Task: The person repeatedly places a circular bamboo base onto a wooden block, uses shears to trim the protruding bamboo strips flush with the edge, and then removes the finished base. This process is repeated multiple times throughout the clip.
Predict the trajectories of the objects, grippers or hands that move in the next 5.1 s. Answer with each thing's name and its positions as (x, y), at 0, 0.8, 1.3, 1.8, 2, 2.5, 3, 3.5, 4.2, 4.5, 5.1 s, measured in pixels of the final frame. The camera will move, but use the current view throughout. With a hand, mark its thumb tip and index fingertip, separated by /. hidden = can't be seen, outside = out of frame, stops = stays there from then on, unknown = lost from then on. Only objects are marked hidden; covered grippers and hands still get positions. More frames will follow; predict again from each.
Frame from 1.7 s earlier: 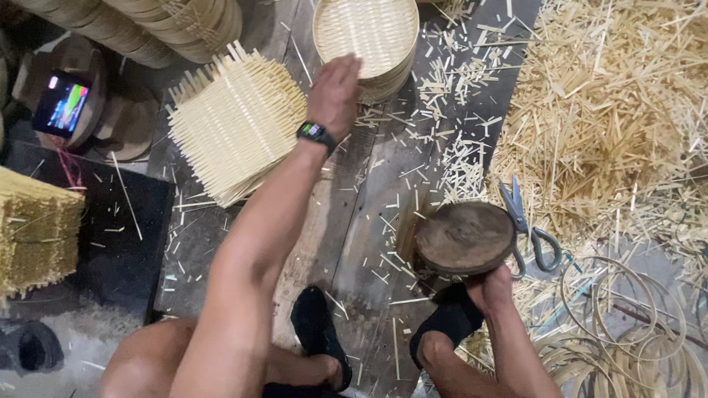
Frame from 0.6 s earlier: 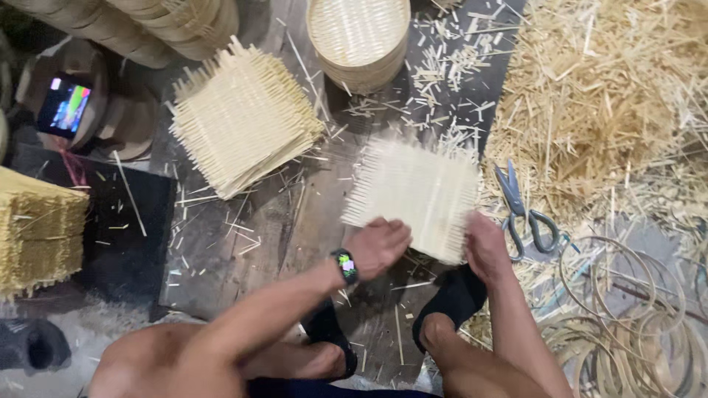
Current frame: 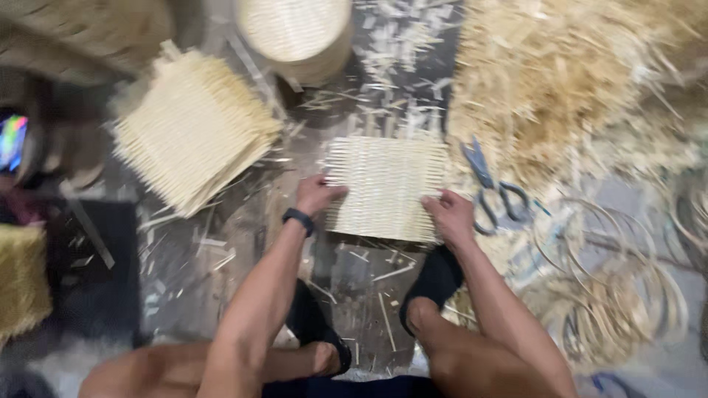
woven bamboo mat: (384, 188) (384, 183) (384, 183) (384, 183) (384, 183) (384, 183) (384, 183) (384, 183) (401, 185) (396, 183) (397, 178)
thin bamboo hoop: hidden (503, 212) (417, 212) (394, 202) (393, 193) (386, 182) (380, 179) (376, 185) (395, 189) (391, 188) (392, 184)
left hand: (344, 191)/(337, 185) (401, 197)/(396, 168) (368, 160)/(371, 178) (342, 157)/(351, 171) (335, 167)/(335, 163) (341, 178)/(340, 166) (338, 173)/(335, 165) (336, 177)/(333, 170) (388, 150)/(387, 147) (389, 148)/(388, 143) (390, 147)/(391, 142)
right hand: (425, 200)/(429, 195) (531, 243)/(529, 232) (489, 175)/(482, 202) (453, 188)/(445, 185) (453, 182)/(453, 179) (429, 186)/(433, 181) (423, 182)/(427, 177) (421, 188)/(426, 184) (368, 230)/(370, 191) (366, 230)/(369, 193) (369, 224)/(371, 192)

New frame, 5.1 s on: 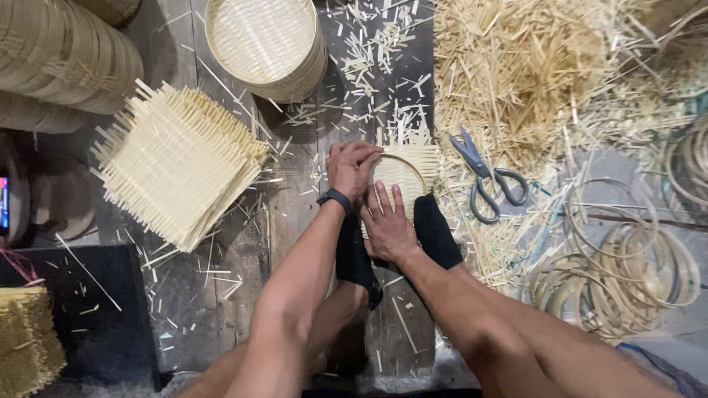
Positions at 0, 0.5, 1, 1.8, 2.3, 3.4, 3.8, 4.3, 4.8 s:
large metal shears: (488, 176) (488, 176) (488, 176) (479, 183) (466, 208) (440, 192) (439, 193) (449, 191) (446, 195)
woven bamboo mat: (389, 188) (383, 200) (379, 204) (392, 215) (398, 209) (397, 216) (396, 217) (396, 220) (402, 218)
thin bamboo hoop: (385, 195) (383, 199) (377, 203) (383, 212) (389, 210) (390, 216) (388, 216) (389, 218) (395, 216)
left hand: (377, 159)/(378, 153) (372, 156)/(373, 154) (368, 157)/(365, 153) (393, 231)/(366, 193) (400, 235)/(399, 191) (401, 240)/(386, 190) (402, 246)/(398, 195) (400, 248)/(396, 196) (416, 241)/(389, 192)
right hand: (368, 238)/(365, 206) (387, 160)/(392, 156) (437, 144)/(444, 143) (486, 213)/(499, 194) (467, 224)/(480, 210) (457, 204)/(469, 189) (457, 202)/(467, 188) (457, 208)/(472, 189) (455, 208)/(474, 184)

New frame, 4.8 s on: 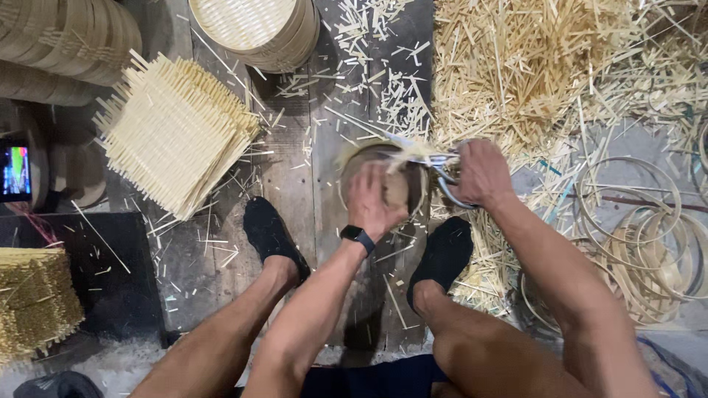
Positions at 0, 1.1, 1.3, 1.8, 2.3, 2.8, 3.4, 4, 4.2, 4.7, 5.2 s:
round dark wooden block: (383, 184) (383, 186) (385, 193) (391, 196) (391, 196) (394, 195) (388, 179) (422, 193) (478, 171) (503, 183) (498, 180)
large metal shears: (438, 164) (450, 160) (434, 163) (492, 140) stops
woven bamboo mat: (383, 184) hidden hidden hidden hidden hidden hidden (381, 176) (365, 175) (366, 156) outside
thin bamboo hoop: (383, 184) (382, 187) (385, 194) (384, 195) (396, 200) (393, 195) (388, 179) (381, 176) (365, 175) (366, 156) outside
left hand: (404, 210)/(377, 159) (394, 218)/(394, 166) (383, 225)/(403, 176) (369, 160)/(366, 156) (379, 158)/(378, 153) (356, 190)/(350, 188) (367, 207)/(368, 208) (349, 158)/(353, 156) (326, 145)/(327, 146) (389, 201)/(393, 178) (266, 43)/(275, 22)
right hand: (450, 179)/(471, 154) (453, 180)/(476, 156) (459, 173)/(467, 159) (460, 178)/(472, 159) (432, 190)/(436, 191) (432, 195)/(435, 196) (421, 198)/(429, 195) (438, 198)/(440, 167) (472, 181)/(512, 151) (482, 193)/(527, 158) (481, 190)/(525, 152)

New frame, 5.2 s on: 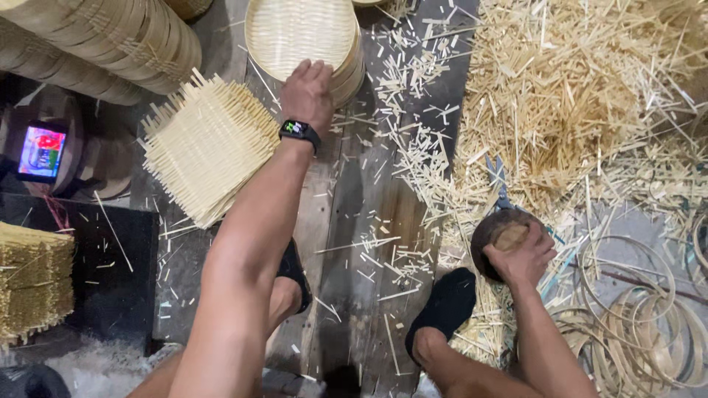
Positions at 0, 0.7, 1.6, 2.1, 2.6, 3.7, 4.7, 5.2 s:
round dark wooden block: (506, 243) (502, 234) (388, 218) (388, 218) (388, 218) hidden hidden hidden
woven bamboo mat: (210, 147) (210, 147) (202, 145) (205, 142) (273, 160) (381, 214) (387, 227) (387, 227)
thin bamboo hoop: hidden hidden hidden hidden hidden hidden (453, 372) (429, 376)
left hand: (319, 86)/(331, 70) (350, 108)/(344, 78) (221, 183)/(202, 163) (219, 185)/(207, 175) (274, 198)/(272, 196) (347, 211)/(328, 197) (410, 258)/(422, 272) (381, 242)/(387, 292)
right hand: (487, 249)/(532, 222) (495, 239)/(527, 217) (443, 243)/(437, 245) (439, 245)/(433, 246) (450, 236)/(441, 238) (539, 248)/(555, 243) (461, 302)/(466, 290) (397, 297)/(400, 293)

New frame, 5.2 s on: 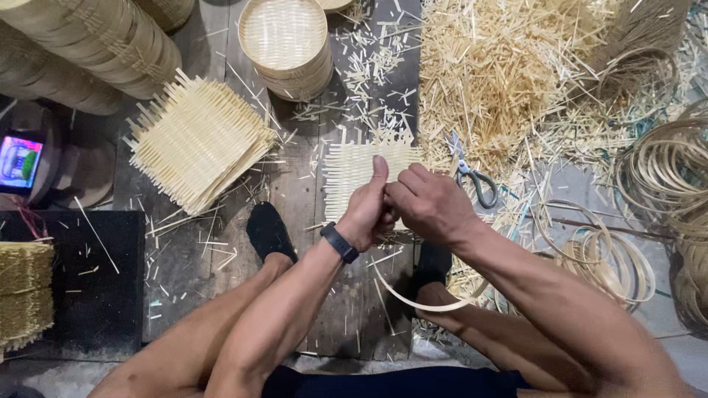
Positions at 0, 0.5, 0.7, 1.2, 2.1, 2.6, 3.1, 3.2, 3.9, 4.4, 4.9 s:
woven bamboo mat: (368, 180) (368, 180) (368, 180) (368, 180) (368, 180) (368, 180) (368, 180) (368, 180) (381, 174) (370, 186) (374, 173)
thin bamboo hoop: (429, 254) (381, 194) (380, 201) (368, 174) (363, 185) (365, 189) (365, 192) (367, 189) (377, 180) (370, 187) (374, 174)
left hand: (375, 158)/(384, 201) (335, 149)/(344, 161) (339, 145)/(331, 162) (319, 149)/(321, 168) (329, 187)/(321, 179) (329, 192)/(323, 188) (330, 180)/(326, 180) (332, 180)/(327, 179) (366, 146)/(367, 145) (362, 149)/(359, 153) (366, 166)/(367, 147)
right hand: (395, 195)/(398, 190) (437, 142)/(422, 161) (416, 154)/(411, 178) (418, 159)/(407, 172) (398, 182)/(402, 175) (400, 182)/(404, 176) (402, 182)/(406, 178) (401, 181)/(406, 176) (355, 219)/(355, 186) (382, 148)/(383, 159) (486, 156)/(495, 166)

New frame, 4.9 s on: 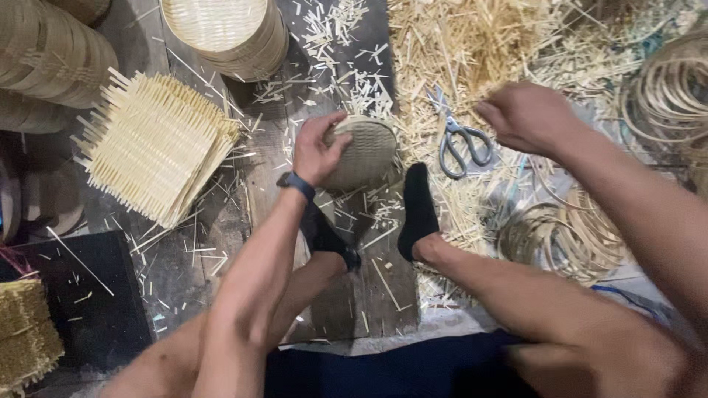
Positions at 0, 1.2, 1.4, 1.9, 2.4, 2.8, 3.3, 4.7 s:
large metal shears: (455, 133) (441, 187) (412, 178) (421, 166) (413, 158) stops
woven bamboo mat: (358, 153) (360, 167) (357, 171) (358, 174) (360, 174) stops
thin bamboo hoop: (358, 153) (358, 170) (355, 174) (358, 175) (360, 174) stops
left hand: (349, 145)/(346, 123) (378, 200)/(370, 155) (380, 193)/(345, 158) (374, 202)/(357, 154) (380, 199)/(351, 154) (369, 211)/(364, 156) (373, 206)/(357, 160) (382, 205)/(371, 155)
right hand: (483, 112)/(497, 122) (434, 199)/(446, 184) (421, 191)/(433, 180) (423, 176)/(441, 167) (424, 172)/(438, 153) (425, 168)/(437, 151) (422, 165)/(430, 148) (423, 169)/(436, 148)

